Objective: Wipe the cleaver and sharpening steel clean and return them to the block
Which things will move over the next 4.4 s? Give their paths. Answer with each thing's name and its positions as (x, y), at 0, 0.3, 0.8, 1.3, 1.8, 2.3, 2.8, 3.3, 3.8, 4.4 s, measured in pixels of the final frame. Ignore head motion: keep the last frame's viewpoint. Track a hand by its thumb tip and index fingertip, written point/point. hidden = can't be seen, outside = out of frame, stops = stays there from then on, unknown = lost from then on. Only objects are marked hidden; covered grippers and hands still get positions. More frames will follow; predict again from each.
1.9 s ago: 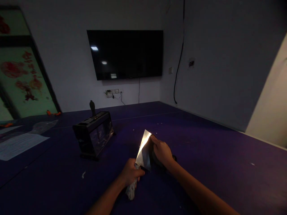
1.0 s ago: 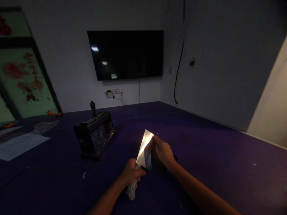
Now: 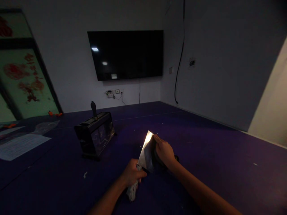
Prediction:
steel cleaver with pale handle: (143, 159) (144, 159) (144, 158) (144, 160) (143, 158) (140, 152) (128, 129) (98, 88) (90, 100) (88, 103)
gray and yellow cloth: (158, 158) (159, 159) (160, 158) (158, 158) (161, 157) (165, 159) (166, 162) (167, 161) stops
left hand: (147, 175)/(144, 173) (147, 175)/(144, 173) (147, 173)/(143, 171) (147, 177)/(145, 174) (146, 172)/(143, 170) (143, 164)/(140, 166) (132, 147)/(126, 146) (94, 91)/(87, 89) (83, 96)/(82, 94) (80, 98)/(78, 96)
right hand: (159, 145)/(153, 136) (160, 145)/(157, 138) (161, 144)/(159, 138) (156, 143)/(148, 135) (159, 144)/(153, 134) (158, 146)/(152, 138) stops

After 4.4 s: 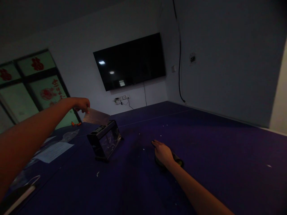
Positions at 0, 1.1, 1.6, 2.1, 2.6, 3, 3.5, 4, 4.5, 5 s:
steel cleaver with pale handle: (94, 116) (95, 118) (101, 114) (107, 113) (109, 117) stops
black-handled sharpening steel: (100, 122) (100, 122) (100, 122) (100, 122) (100, 120) (100, 119) (110, 115) (133, 160) (136, 156) (140, 149)
gray and yellow cloth: (166, 161) (166, 161) (166, 161) (167, 161) (167, 161) (166, 160) (165, 160) (151, 161) (147, 168) (149, 167)
left hand: (88, 115)/(86, 113) (85, 114)/(88, 115) (100, 105)/(102, 107) (110, 119)/(111, 121) (108, 113)/(102, 102) (100, 111)/(98, 116) (121, 115)/(122, 110) (148, 184)/(152, 180) (145, 189)/(148, 187) (144, 184)/(150, 180)
right hand: (157, 149)/(152, 142) (157, 149)/(152, 142) (157, 149)/(152, 143) (157, 149)/(152, 142) (156, 149)/(151, 143) (157, 149)/(151, 143) (155, 145)/(152, 137) (149, 150)/(146, 155) (143, 158)/(142, 161) (142, 158)/(141, 158)

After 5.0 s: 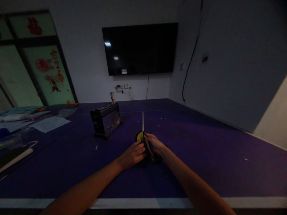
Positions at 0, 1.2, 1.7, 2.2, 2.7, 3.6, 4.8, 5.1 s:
left hand: (143, 157)/(148, 156) (140, 146)/(138, 151) (145, 150)/(142, 151) (144, 146)/(144, 147) (142, 144)/(140, 149) (140, 142)/(141, 153) (142, 144)/(141, 155) (141, 142)/(141, 152)
right hand: (143, 138)/(141, 138) (143, 135)/(141, 138) (143, 133)/(141, 135) (143, 132)/(141, 134) (140, 136)/(139, 139) stops

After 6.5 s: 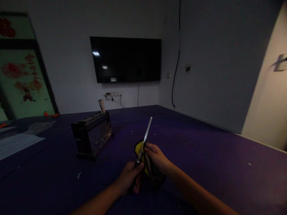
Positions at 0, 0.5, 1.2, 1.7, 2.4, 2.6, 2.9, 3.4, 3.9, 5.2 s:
black-handled sharpening steel: (143, 145) (145, 144) (145, 145) (145, 143) (145, 143) (144, 143) (144, 145) (145, 145) (146, 146) (150, 148)
gray and yellow cloth: (148, 161) (150, 168) (149, 162) (150, 167) (151, 168) (151, 168) (149, 161) (151, 158) (152, 157) (157, 149)
left hand: (143, 163)/(139, 181) (143, 163)/(141, 180) (144, 164)/(143, 176) (143, 163)/(143, 177) (144, 163)/(144, 177) (144, 164)/(144, 176) (144, 164)/(142, 177) (144, 165)/(141, 178) (145, 165)/(141, 180) (147, 167)/(142, 179)
right hand: (143, 147)/(141, 150) (139, 152)/(139, 154) (144, 145)/(142, 149) (142, 152)/(140, 152) (142, 152)/(142, 152) (142, 151)/(142, 153) (147, 143)/(145, 150) (148, 145)/(146, 143) (149, 141)/(147, 143) (158, 135)/(156, 137)

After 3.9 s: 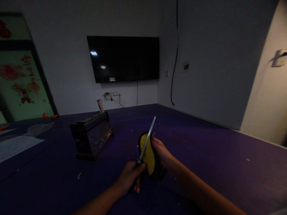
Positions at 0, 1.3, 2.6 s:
gray and yellow cloth: (151, 156) (156, 147) (157, 148)
right hand: (148, 140)/(146, 142) (157, 133)/(155, 136) (157, 133)/(154, 136)

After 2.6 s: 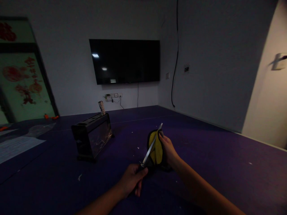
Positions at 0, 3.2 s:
left hand: (147, 168)/(143, 180) (151, 179)/(143, 186)

